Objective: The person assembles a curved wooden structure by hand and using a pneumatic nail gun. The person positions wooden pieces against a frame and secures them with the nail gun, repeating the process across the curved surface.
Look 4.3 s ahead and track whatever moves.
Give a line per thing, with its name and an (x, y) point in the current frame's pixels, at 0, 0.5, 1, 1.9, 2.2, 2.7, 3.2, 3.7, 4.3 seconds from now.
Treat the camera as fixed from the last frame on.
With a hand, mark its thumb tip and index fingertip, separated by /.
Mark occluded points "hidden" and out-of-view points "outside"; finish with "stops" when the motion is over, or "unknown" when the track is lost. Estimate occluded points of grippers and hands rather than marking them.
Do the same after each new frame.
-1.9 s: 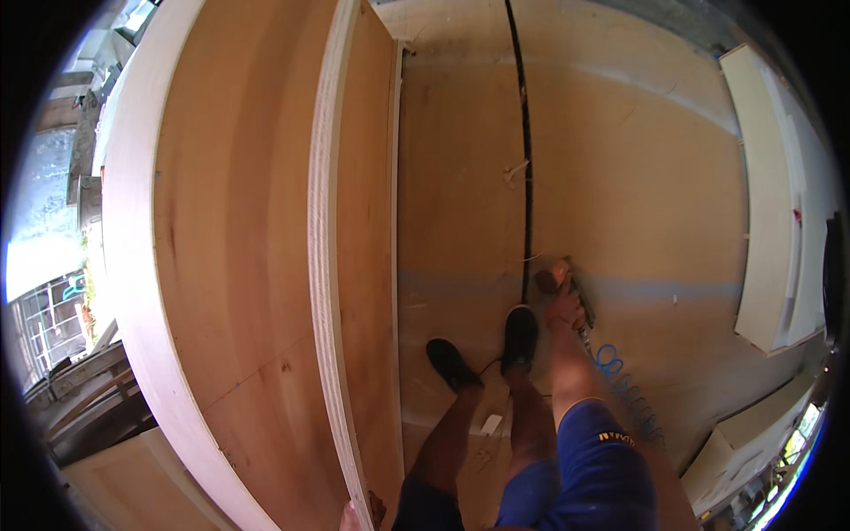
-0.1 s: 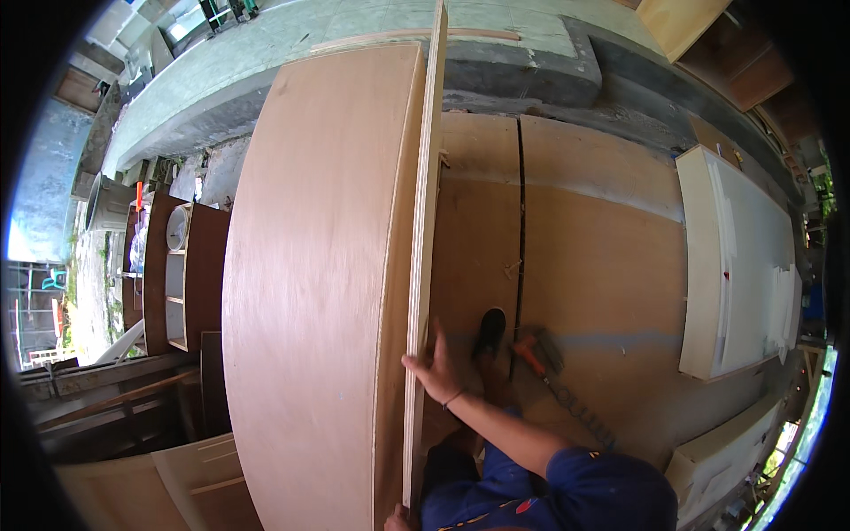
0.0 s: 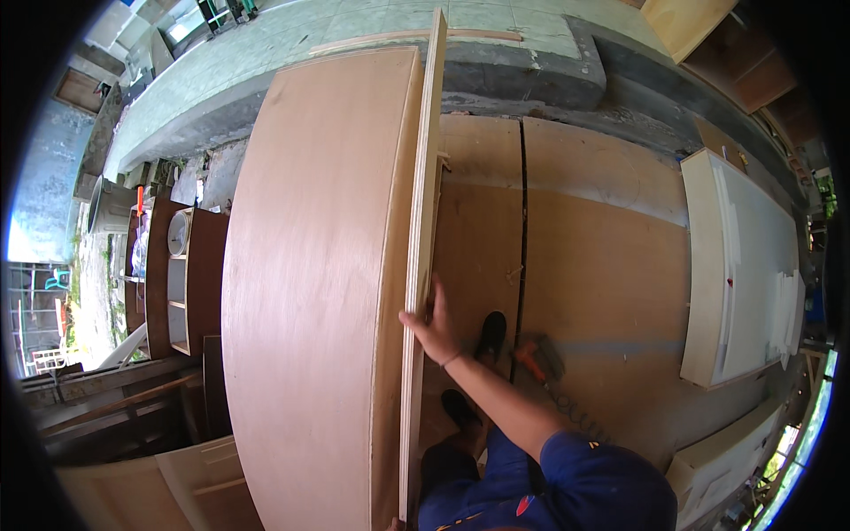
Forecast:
long plywood strip: (420, 265) (402, 249) (397, 213) (396, 198) (394, 203) (387, 214) (361, 235) (385, 224) (401, 203)
left hand: (403, 519)/(398, 519) (395, 515)/(394, 522) (361, 210)/(342, 181) (398, 146)/(395, 107) stops
right hand: (401, 313)/(432, 277) (392, 289)/(412, 265) (372, 315)/(400, 281) (371, 327)/(398, 290) (367, 337)/(392, 301) (366, 333)/(386, 305) (378, 310)/(371, 316) (383, 247)/(387, 249) (383, 266)/(406, 250)

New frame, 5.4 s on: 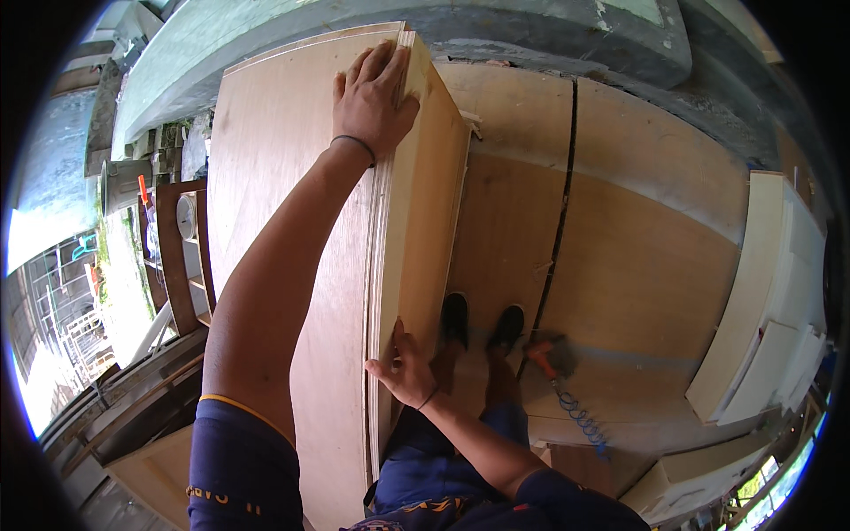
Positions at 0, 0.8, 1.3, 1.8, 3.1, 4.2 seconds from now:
long plywood strip: (388, 246) (404, 219) (397, 237) (395, 253) (403, 158) (397, 188)
left hand: (411, 96)/(403, 48) (413, 115)/(411, 63) (407, 132)/(402, 80) (408, 144)/(401, 91) (415, 138)/(409, 91) (422, 133)/(413, 84)
right hand: (365, 364)/(397, 318) (376, 379)/(395, 338) (372, 394)/(390, 349) (379, 395)/(389, 354) (419, 75)/(419, 60) (421, 74)/(423, 63)

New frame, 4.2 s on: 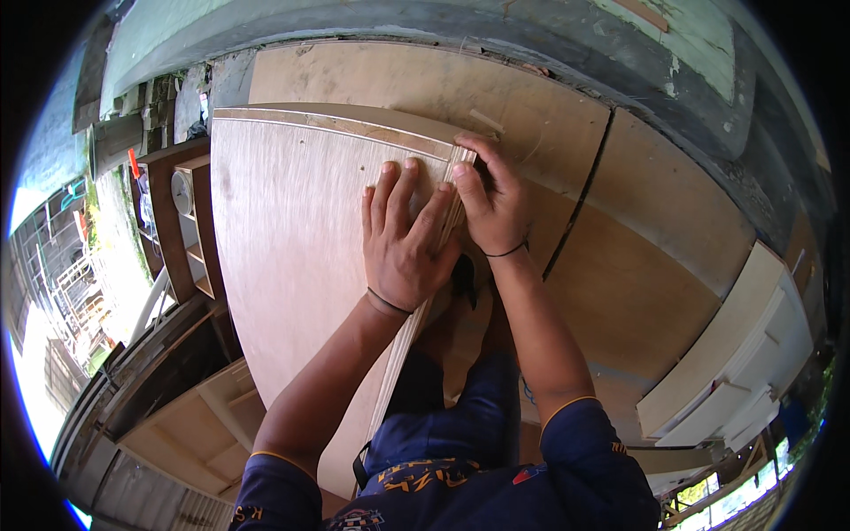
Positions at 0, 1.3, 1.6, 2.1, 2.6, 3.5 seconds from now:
long plywood strip: (417, 316) (422, 298) (382, 279) (398, 302) (393, 296) (395, 306)
left hand: (446, 232)/(447, 183) (420, 222)/(422, 176) (415, 215)/(419, 169) (437, 202)/(440, 158) (431, 192)/(427, 144) (432, 189)/(427, 144)
right hand: (458, 166)/(462, 144) (498, 281)/(503, 268) (369, 400)/(380, 367) (377, 391)/(390, 363) stops

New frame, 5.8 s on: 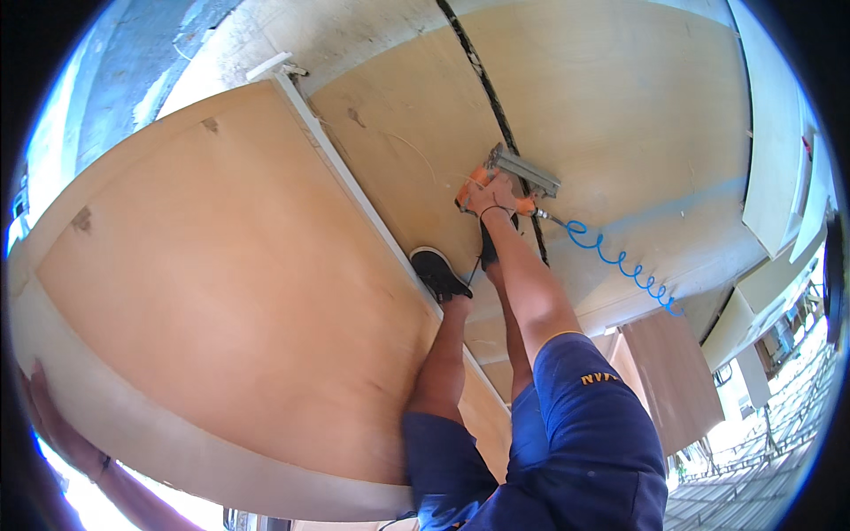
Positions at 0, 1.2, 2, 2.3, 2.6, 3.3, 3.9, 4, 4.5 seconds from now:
long plywood strip: hidden (163, 429) (174, 422) (174, 422) (184, 415) (208, 395) (209, 384) (207, 382) (216, 388)
orange pneumatic nail gun: (507, 186) (395, 352) stops
right hand: (470, 187)/(499, 177) (259, 471)/(229, 412) (266, 467)/(243, 405) (267, 468)/(250, 403) (298, 472)/(291, 401) (386, 502)/(393, 456) (390, 495)/(396, 451) stops

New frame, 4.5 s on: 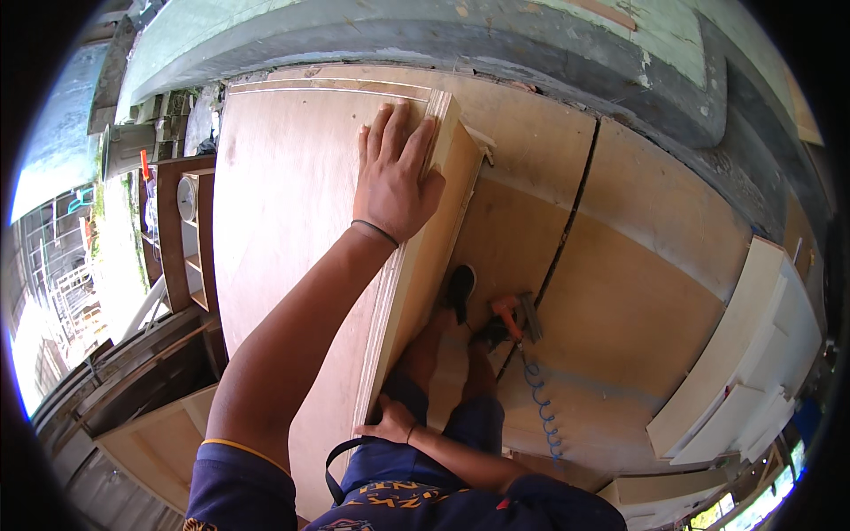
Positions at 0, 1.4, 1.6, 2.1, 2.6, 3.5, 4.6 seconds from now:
long plywood strip: (397, 272) (396, 267) (407, 259) (408, 237) (410, 230) (401, 256) (400, 260)
orange pneumatic nail gun: (514, 319) (514, 319) (514, 319) (517, 314) (521, 314) (552, 292) (569, 167)
left hand: (426, 170)/(430, 119) (421, 165)/(425, 115) (418, 165)/(424, 114) (404, 156)/(405, 101) (407, 158)/(405, 101) (415, 164)/(414, 115) (421, 169)/(423, 120)
right hand: (358, 428)/(376, 399) (497, 114)/(493, 99) (518, 241)/(520, 234) (501, 316)/(510, 309) (507, 322)/(524, 308) (541, 295)/(544, 283) (541, 170)/(524, 137)

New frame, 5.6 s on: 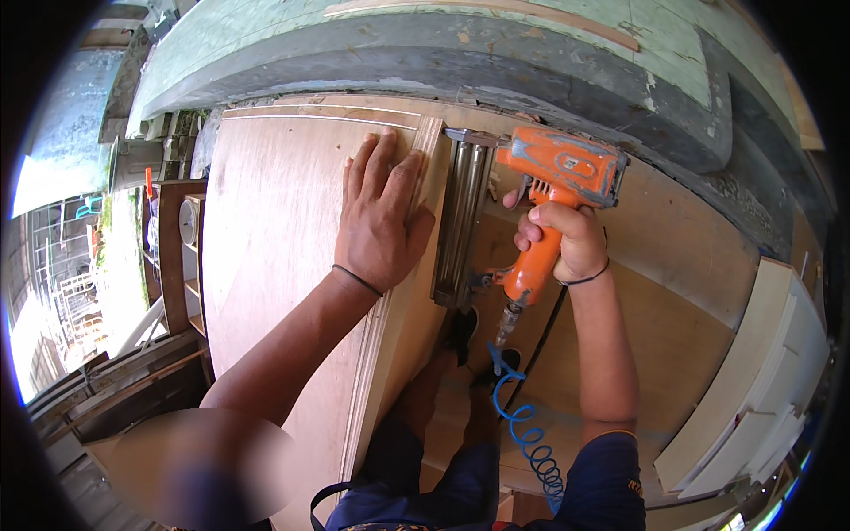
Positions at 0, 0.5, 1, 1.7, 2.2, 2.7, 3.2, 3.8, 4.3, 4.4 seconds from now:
long plywood strip: (385, 305) (385, 308) (382, 307) (385, 307) (386, 302) (403, 268) (405, 304) (402, 297) (411, 296) (411, 296)
orange pneumatic nail gun: (525, 202) (528, 212) (526, 209) (532, 245) (525, 347) (508, 368) (492, 382) (486, 386) stops
left hand: (414, 208)/(415, 155) (411, 205)/(413, 153) (408, 205)/(410, 154) (416, 195)/(415, 145) (406, 313)/(373, 249) (379, 409)/(360, 378) (421, 487)/(407, 467) (338, 442)/(378, 425) (346, 443)/(377, 424) (346, 443)/(377, 424)
right hand: (537, 211)/(521, 174) (530, 216)/(515, 184) (530, 211)/(513, 179) (537, 240)/(525, 207) (535, 346)/(529, 311) (519, 373)/(508, 340) (503, 387)/(489, 349) stops

